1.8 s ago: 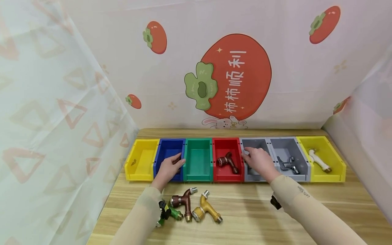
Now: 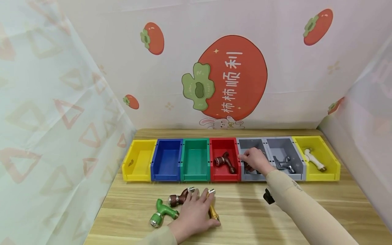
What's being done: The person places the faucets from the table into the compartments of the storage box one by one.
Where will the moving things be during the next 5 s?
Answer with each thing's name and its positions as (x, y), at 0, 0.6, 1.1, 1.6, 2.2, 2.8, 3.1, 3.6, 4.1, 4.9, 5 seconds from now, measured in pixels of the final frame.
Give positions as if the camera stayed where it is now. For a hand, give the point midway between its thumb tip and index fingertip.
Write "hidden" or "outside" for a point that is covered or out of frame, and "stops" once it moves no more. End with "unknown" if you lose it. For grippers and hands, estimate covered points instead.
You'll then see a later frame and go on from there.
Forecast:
yellow faucet: (209, 208) (211, 209) (210, 207) (210, 206) (210, 204) (211, 203) (208, 196) (202, 176) (197, 161) (197, 155) (197, 155)
left hand: (215, 209) (217, 213) (214, 215) (213, 217) (212, 217) (212, 215) (210, 207) (204, 187) (199, 172) (201, 164) (201, 164)

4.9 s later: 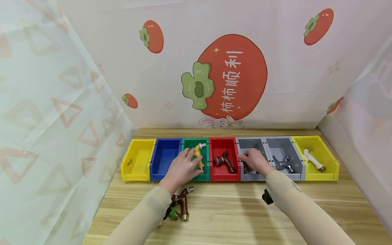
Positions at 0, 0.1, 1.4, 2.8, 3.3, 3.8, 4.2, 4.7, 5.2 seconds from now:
dark red-brown faucet with silver nozzle: (182, 200) (182, 200) (182, 200) (184, 199) (183, 197) (182, 196) (186, 198) (188, 193) (178, 169)
left hand: (200, 164) (200, 164) (198, 165) (188, 214) (187, 211) (186, 211) (187, 213) (188, 207) (180, 182)

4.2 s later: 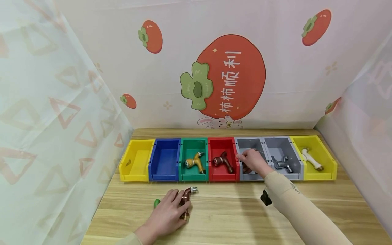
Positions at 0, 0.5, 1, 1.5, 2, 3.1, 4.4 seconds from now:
dark red-brown faucet with silver nozzle: (185, 198) (188, 193) (178, 169) (168, 155) (167, 153) (167, 153) (169, 158)
left hand: (186, 213) (187, 207) (179, 183) (170, 167) (170, 163) (170, 161) (169, 182)

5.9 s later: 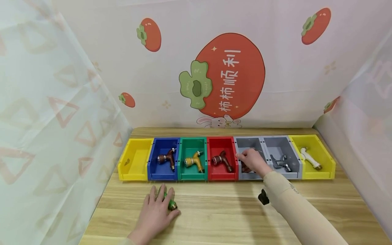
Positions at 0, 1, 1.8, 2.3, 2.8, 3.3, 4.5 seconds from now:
green faucet: (168, 201) (160, 197) (158, 192) (156, 183) (144, 160) (136, 152) (138, 154)
left hand: (173, 201) (164, 205) (163, 205) (162, 194) (149, 172) (143, 160) (140, 161)

